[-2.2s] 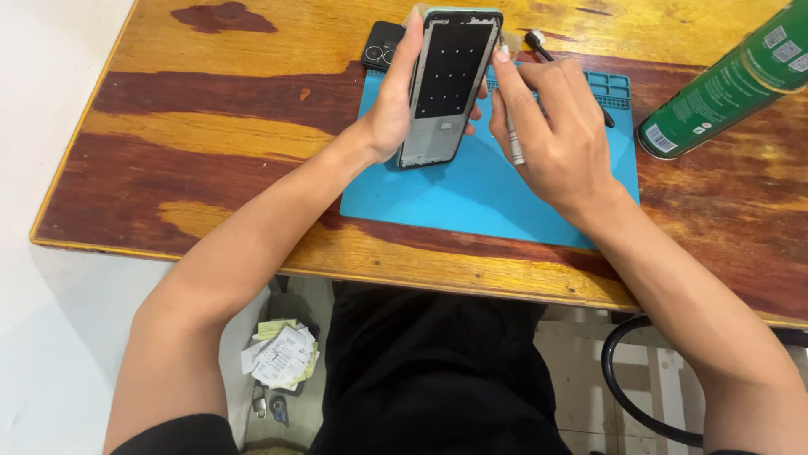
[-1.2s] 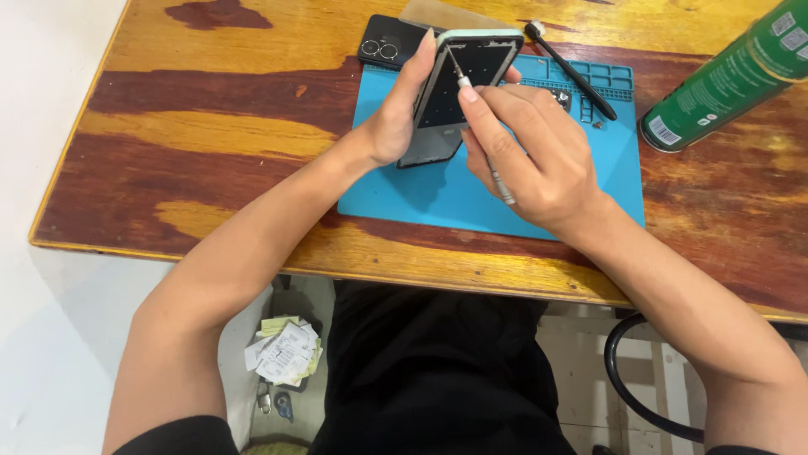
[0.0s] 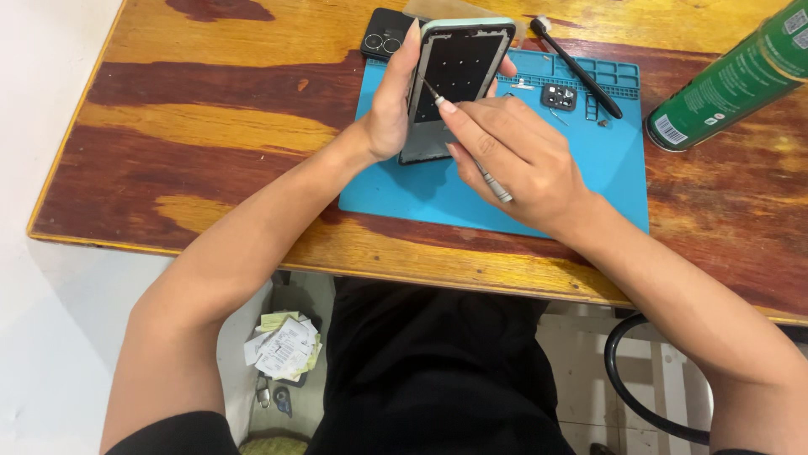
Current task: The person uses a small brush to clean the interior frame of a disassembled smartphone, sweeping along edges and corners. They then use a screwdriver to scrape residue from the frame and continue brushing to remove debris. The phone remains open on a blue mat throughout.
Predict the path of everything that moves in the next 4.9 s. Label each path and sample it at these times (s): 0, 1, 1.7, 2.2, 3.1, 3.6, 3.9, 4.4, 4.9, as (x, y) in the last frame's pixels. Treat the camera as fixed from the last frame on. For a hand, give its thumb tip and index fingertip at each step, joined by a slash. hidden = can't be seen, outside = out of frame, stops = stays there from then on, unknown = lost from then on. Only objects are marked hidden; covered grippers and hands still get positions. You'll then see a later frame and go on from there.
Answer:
disassembled smartphone body: (452, 91) (447, 83) (446, 78) (445, 80) (394, 44) (401, 48) (395, 42) (361, 18) (365, 17)
silver precision screwdriver: (470, 144) (455, 182) (476, 140) (481, 123) (554, 62) (602, 56) (611, 21) (472, 160) (472, 172)
small black brush: (577, 68) (577, 68) (577, 68) (577, 68) (577, 68) (577, 68) (575, 37) (438, 180) (438, 197)
left hand: (407, 32)/(496, 60) (393, 15)/(491, 57) (406, 8)/(486, 30) (408, 9)/(490, 38) outside/(428, 16) outside outside outside outside
right hand: (453, 141)/(443, 104) (446, 176)/(427, 154) (466, 145)/(441, 122) (478, 128)/(453, 105) (531, 87)/(533, 64) (577, 78)/(584, 53) (607, 48)/(589, 23) (478, 179)/(457, 163) (480, 190)/(457, 180)

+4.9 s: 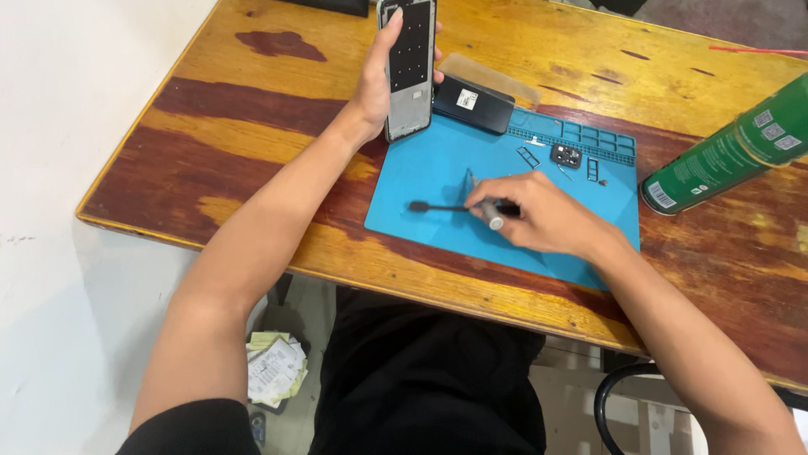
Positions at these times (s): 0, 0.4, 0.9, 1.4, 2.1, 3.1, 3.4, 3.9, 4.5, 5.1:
disassembled smartphone body: (409, 68) (408, 69) (408, 70) (411, 71) (409, 71) (410, 71) (411, 72) (411, 73) (402, 75) (423, 101)
silver precision screwdriver: (485, 203) (509, 197) (520, 204) (542, 175) (491, 206) (503, 201) (518, 203) (507, 188) (481, 198) (533, 158)
small black brush: (467, 209) (490, 204) (500, 214) (527, 183) (481, 209) (486, 211) (498, 227) (492, 220) (471, 222) (528, 174)
left hand: (393, 19)/(439, 30) (390, 18)/(438, 29) (392, 24)/(437, 32) (394, 24)/(441, 34) (395, 25)/(440, 34) (397, 28)/(441, 38) (396, 29)/(442, 41) (379, 22)/(440, 33) (364, 12)/(428, 36) (394, 22)/(453, 63)
right hand: (491, 221)/(471, 209) (508, 215)/(490, 210) (516, 224)/(504, 219) (539, 194)/(520, 185) (500, 223)/(480, 215) (485, 229)/(485, 227) (499, 237)/(504, 237) (494, 226)/(496, 228) (467, 229)/(468, 235) (511, 182)/(518, 186)

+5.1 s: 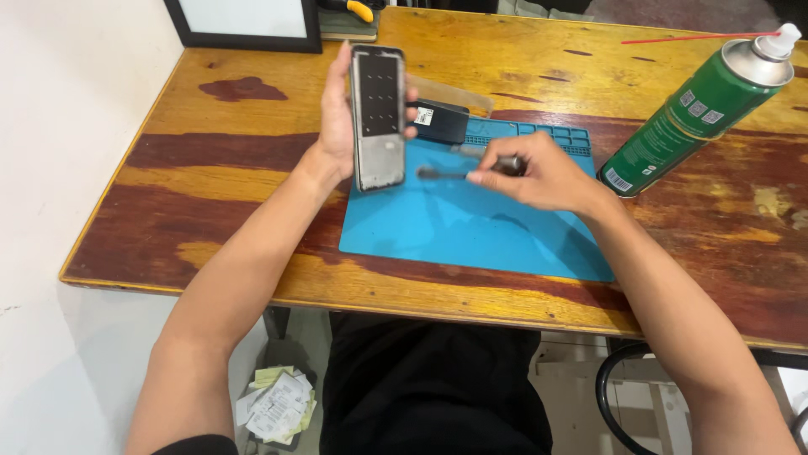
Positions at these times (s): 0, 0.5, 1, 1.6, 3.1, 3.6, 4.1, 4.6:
disassembled smartphone body: (379, 118) (421, 144) (422, 144) (432, 150) (405, 181) (405, 190) (422, 206) (420, 210)
silver precision screwdriver: (490, 157) (474, 147) (484, 133) (487, 146) (499, 147) (495, 154) (496, 154) (489, 159)
small black brush: (472, 174) (459, 164) (464, 157) (482, 183) (496, 172) (502, 158) stops
left hand: (339, 50)/(402, 79) (386, 73)/(456, 96) (387, 76)/(459, 99) (424, 86)/(422, 95) (403, 119)/(377, 129) (363, 213)/(391, 143) (398, 236)/(385, 174) (433, 249)/(440, 188)
right hand: (473, 182)/(481, 185) (456, 173)/(468, 175) (466, 163)/(487, 162) (479, 180)/(492, 174) (486, 147)/(498, 144) (485, 155)/(487, 144) (483, 150)/(516, 112) (478, 155)/(511, 117)

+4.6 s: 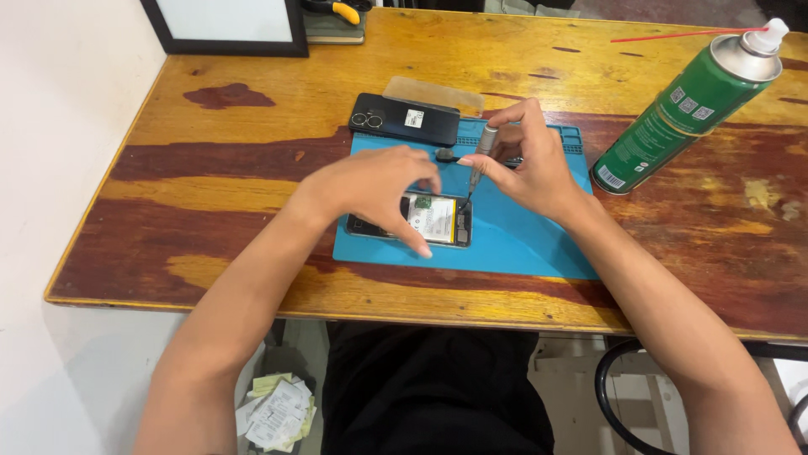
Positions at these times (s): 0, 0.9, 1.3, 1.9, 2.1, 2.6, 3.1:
left hand: (424, 257)/(430, 194) (432, 245)/(437, 190) (432, 245)/(438, 189) (458, 221)/(467, 145) (461, 190)/(452, 177) (445, 152)/(460, 121) (449, 164)/(462, 142)
right hand: (468, 161)/(500, 123) (461, 148)/(500, 142) (470, 166)/(486, 138) (491, 157)/(504, 143) (486, 159)/(501, 145) (466, 165)/(489, 147) (482, 155)/(500, 135)

